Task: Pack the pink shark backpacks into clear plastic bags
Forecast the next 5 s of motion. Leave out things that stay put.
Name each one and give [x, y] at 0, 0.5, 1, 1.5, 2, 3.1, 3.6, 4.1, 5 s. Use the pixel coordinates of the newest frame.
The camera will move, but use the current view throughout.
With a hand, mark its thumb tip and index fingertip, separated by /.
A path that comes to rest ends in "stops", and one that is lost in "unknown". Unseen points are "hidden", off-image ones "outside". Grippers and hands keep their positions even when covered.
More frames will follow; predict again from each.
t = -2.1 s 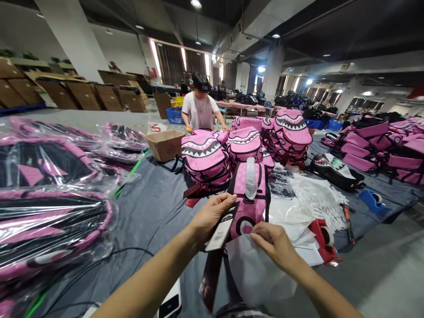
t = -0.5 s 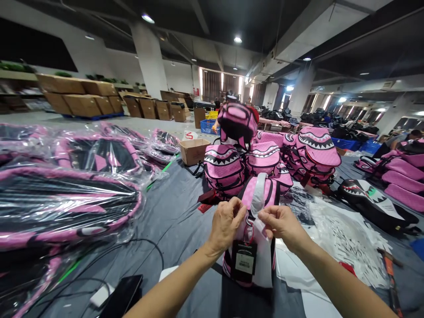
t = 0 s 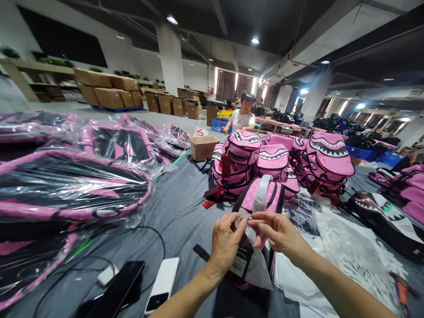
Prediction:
pink shark backpack: [260, 216] [260, 227] [262, 227] [262, 219] [264, 217] [260, 222] stops
white tissue sheet: [257, 261] [254, 255] [257, 256] [256, 238] [261, 258] [268, 251] [256, 245] [257, 247] [260, 251]
black and red hang tags: [240, 263] [244, 267] [249, 270] [254, 274] [239, 264] [258, 270] [241, 262] stops
left hand: [246, 219]/[245, 224] [243, 216]/[244, 223] [250, 226]/[254, 220] [260, 209]/[253, 222] [268, 220]/[256, 231] [271, 242]/[270, 243] [261, 232]/[251, 239] unknown
right hand: [255, 221]/[249, 217] [254, 219]/[247, 218] [256, 218]/[256, 221] [263, 220]/[263, 226] [264, 225]/[260, 226] unknown

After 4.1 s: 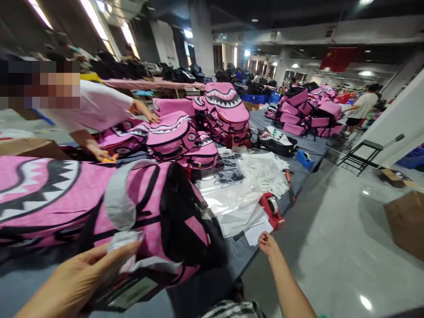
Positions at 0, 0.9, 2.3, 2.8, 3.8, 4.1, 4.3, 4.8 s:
pink shark backpack: [136, 232] [133, 232] [125, 228] [140, 233] [163, 263] [175, 252] [165, 248] [157, 228]
white tissue sheet: [144, 258] [149, 259] [170, 303] [182, 281] hidden hidden hidden hidden
black and red hang tags: [139, 284] [137, 286] [152, 304] [155, 283] hidden hidden hidden hidden
right hand: [264, 221]/[268, 230] [145, 225]/[153, 231] [119, 251]/[131, 265] [192, 243]/[191, 251] [170, 264]/[164, 258] [176, 280]/[175, 266] [140, 285]/[137, 269] [113, 241]/[112, 239]

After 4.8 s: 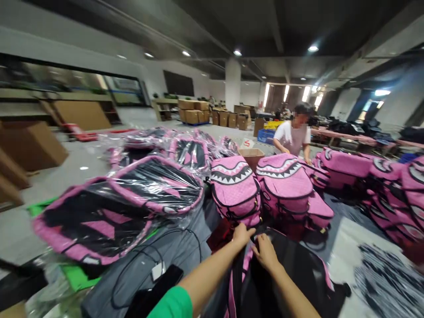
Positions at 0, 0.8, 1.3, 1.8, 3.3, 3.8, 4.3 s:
pink shark backpack: [282, 278] [259, 243] [266, 268] [276, 302] [277, 297] [273, 293] [269, 273]
left hand: [251, 230]/[247, 229] [229, 222]/[226, 229] unknown

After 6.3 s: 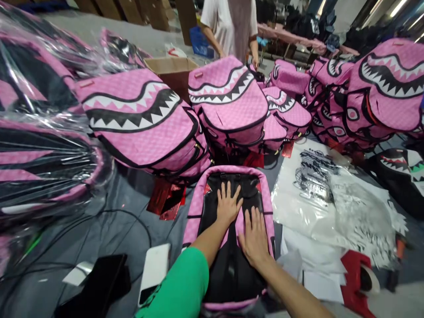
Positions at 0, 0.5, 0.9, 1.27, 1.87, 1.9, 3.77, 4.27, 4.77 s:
pink shark backpack: [230, 237] [230, 221] [230, 237] [227, 235] [245, 271] [249, 270] outside stops
left hand: [241, 198]/[240, 185] [244, 271]/[236, 266] [234, 247]/[238, 237] [226, 243]/[232, 228] [232, 263]/[237, 246] [232, 261]/[237, 243] unknown
right hand: [242, 223]/[245, 206] [236, 223]/[239, 207] [236, 245]/[229, 239] [224, 289]/[223, 280] [246, 234]/[244, 222] [249, 227]/[249, 214] unknown

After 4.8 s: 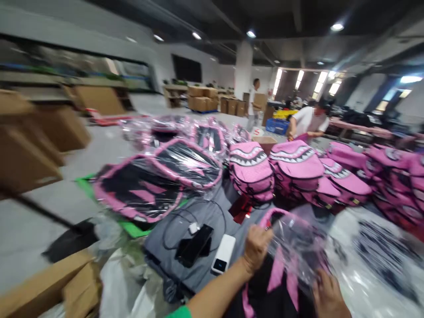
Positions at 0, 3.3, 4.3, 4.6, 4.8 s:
clear plastic bag: [297, 247] [281, 284] [282, 272] stops
right hand: [322, 279]/[320, 272] outside unknown

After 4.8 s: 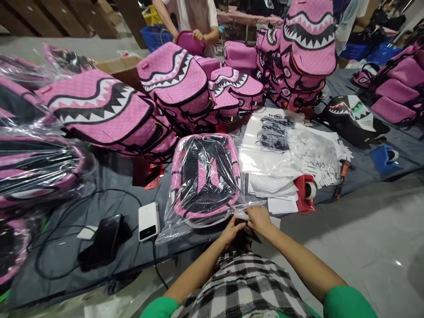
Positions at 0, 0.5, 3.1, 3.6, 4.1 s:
clear plastic bag: [206, 188] [207, 188] hidden hidden [216, 197]
black and red hang tags: [241, 226] [240, 238] hidden hidden hidden
left hand: [246, 225]/[245, 213] [240, 232]/[242, 229] unknown
right hand: [249, 221]/[246, 211] [251, 233]/[248, 234] unknown

